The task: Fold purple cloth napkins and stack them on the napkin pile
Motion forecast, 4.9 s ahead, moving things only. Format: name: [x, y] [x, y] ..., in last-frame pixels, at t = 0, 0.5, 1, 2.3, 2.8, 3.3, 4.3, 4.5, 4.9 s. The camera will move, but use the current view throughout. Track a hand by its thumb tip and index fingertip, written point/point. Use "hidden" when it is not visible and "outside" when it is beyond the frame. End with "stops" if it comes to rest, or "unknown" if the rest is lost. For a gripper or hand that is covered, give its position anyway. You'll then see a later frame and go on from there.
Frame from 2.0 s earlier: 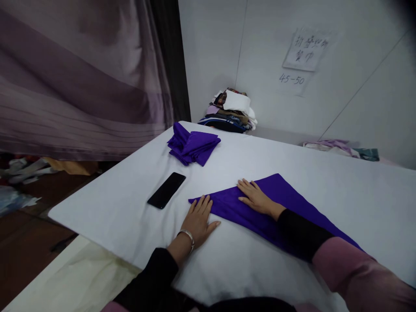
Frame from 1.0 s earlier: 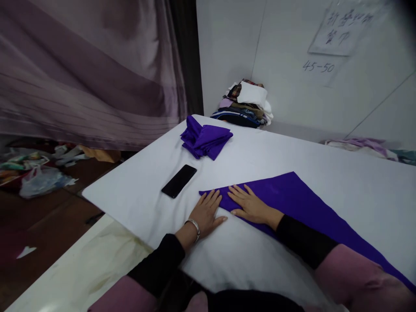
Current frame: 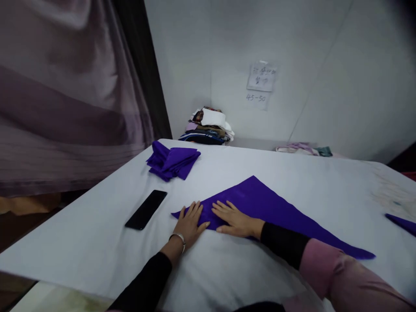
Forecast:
purple cloth napkin: [257, 208] [257, 208] [257, 208] [255, 216] [273, 223] [268, 229] [259, 227] stops
left hand: [209, 222]/[205, 206] [207, 218]/[202, 203] [238, 240]/[234, 217] [196, 212]/[191, 216] [218, 226]/[214, 219] [212, 228]/[208, 219] [205, 234]/[202, 219] [204, 233]/[200, 218] [203, 231]/[199, 221]
right hand: [218, 233]/[211, 209] [319, 269]/[310, 241] [348, 276]/[339, 250] [362, 256]/[376, 266] [400, 243]/[401, 241] [269, 215]/[265, 206] [207, 236]/[202, 224] [209, 236]/[202, 224] [206, 236]/[199, 228]

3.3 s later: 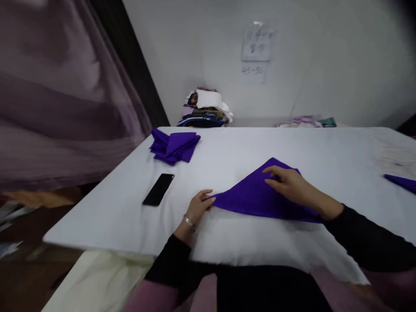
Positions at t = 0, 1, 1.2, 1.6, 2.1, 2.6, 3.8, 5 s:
purple cloth napkin: [266, 195] [256, 196] [256, 196] [258, 195] [259, 192] [253, 194] [270, 185] [282, 184]
left hand: [216, 199]/[212, 193] [210, 204]/[206, 193] [209, 203]/[205, 193] [208, 202]/[204, 195] [208, 200]/[205, 194] [202, 199]/[199, 192] [236, 155]/[232, 151] [243, 157]/[239, 156]
right hand: [266, 182]/[262, 175] [212, 205]/[207, 196] [214, 205]/[207, 197] [212, 206]/[205, 200] [211, 204]/[206, 200] [279, 170]/[277, 166] [312, 176]/[312, 174] [266, 198]/[259, 184]

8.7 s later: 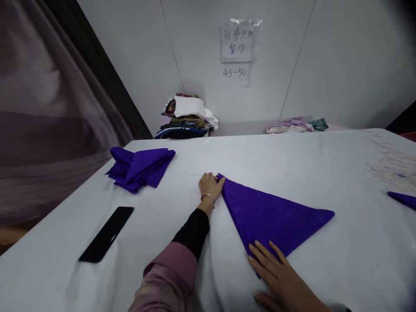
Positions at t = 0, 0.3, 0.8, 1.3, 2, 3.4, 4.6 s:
purple cloth napkin: [268, 220] [268, 220] [265, 218] [263, 217] [265, 215] [256, 241] [255, 240]
left hand: [224, 177]/[219, 180] [222, 178]/[219, 182] [220, 175]/[219, 182] [219, 176]/[217, 180] [256, 237]/[254, 216] [208, 242]/[215, 241] [212, 238]/[209, 245]
right hand: [260, 297]/[246, 259] [260, 292]/[246, 261] [261, 291]/[247, 259] [263, 291]/[249, 263] [266, 293]/[258, 248] [328, 284]/[326, 288] [247, 174]/[241, 170]

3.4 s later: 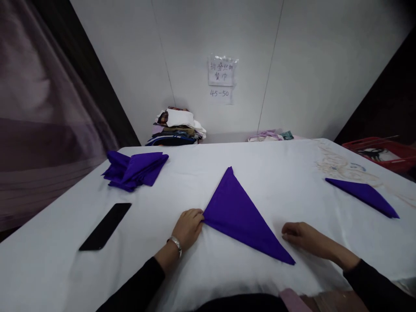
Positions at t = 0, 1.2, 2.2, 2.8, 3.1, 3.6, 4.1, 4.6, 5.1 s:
left hand: [201, 222]/[207, 221] [204, 219]/[202, 223] [203, 218]/[201, 227] [203, 219]/[200, 227] [203, 221]/[200, 228] [203, 221]/[201, 224] [203, 215]/[204, 220] [204, 214]/[205, 224] [206, 217]/[204, 227]
right hand: [285, 235]/[285, 240] [231, 172]/[226, 170] [225, 169]/[226, 167] [208, 193]/[207, 181] [216, 181]/[217, 173] [221, 172]/[224, 166] [222, 184]/[219, 183] [224, 184]/[222, 185] [225, 180]/[226, 180]

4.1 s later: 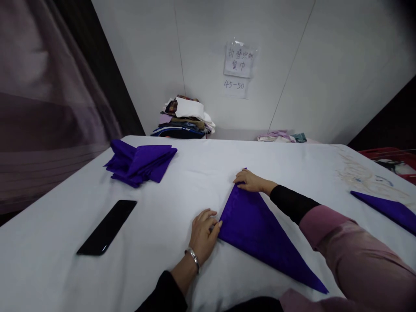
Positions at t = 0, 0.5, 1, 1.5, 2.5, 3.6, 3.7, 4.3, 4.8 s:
right hand: [238, 187]/[234, 186] [241, 187]/[237, 188] [240, 182]/[240, 182] [241, 177]/[239, 177] [232, 185]/[231, 175] [243, 171]/[243, 173] stops

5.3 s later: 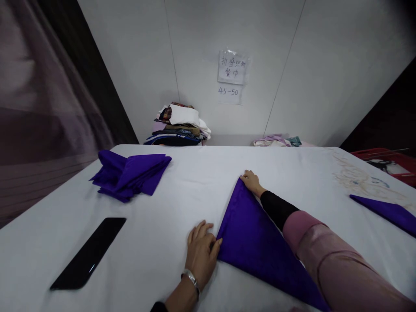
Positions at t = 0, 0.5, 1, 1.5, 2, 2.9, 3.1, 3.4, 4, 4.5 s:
purple cloth napkin: [254, 242] [253, 241] [254, 243] [254, 243] [250, 243] [287, 247] [287, 247] [287, 247] [282, 243] [283, 242]
left hand: [217, 239]/[217, 247] [218, 243]/[215, 246] [217, 242]/[215, 241] [217, 244]/[216, 247] [214, 246]/[213, 249] [253, 268]/[253, 267] [216, 219]/[217, 219] [215, 201]/[213, 202] [218, 201]/[219, 202] [218, 201]/[217, 204]
right hand: [240, 177]/[240, 180] [242, 177]/[241, 179] [232, 218]/[229, 199] [232, 205]/[235, 190] [266, 274]/[258, 238] [331, 226]/[319, 210] [299, 240]/[287, 228] [240, 222]/[237, 217] [228, 205]/[223, 203] [237, 208]/[229, 200]

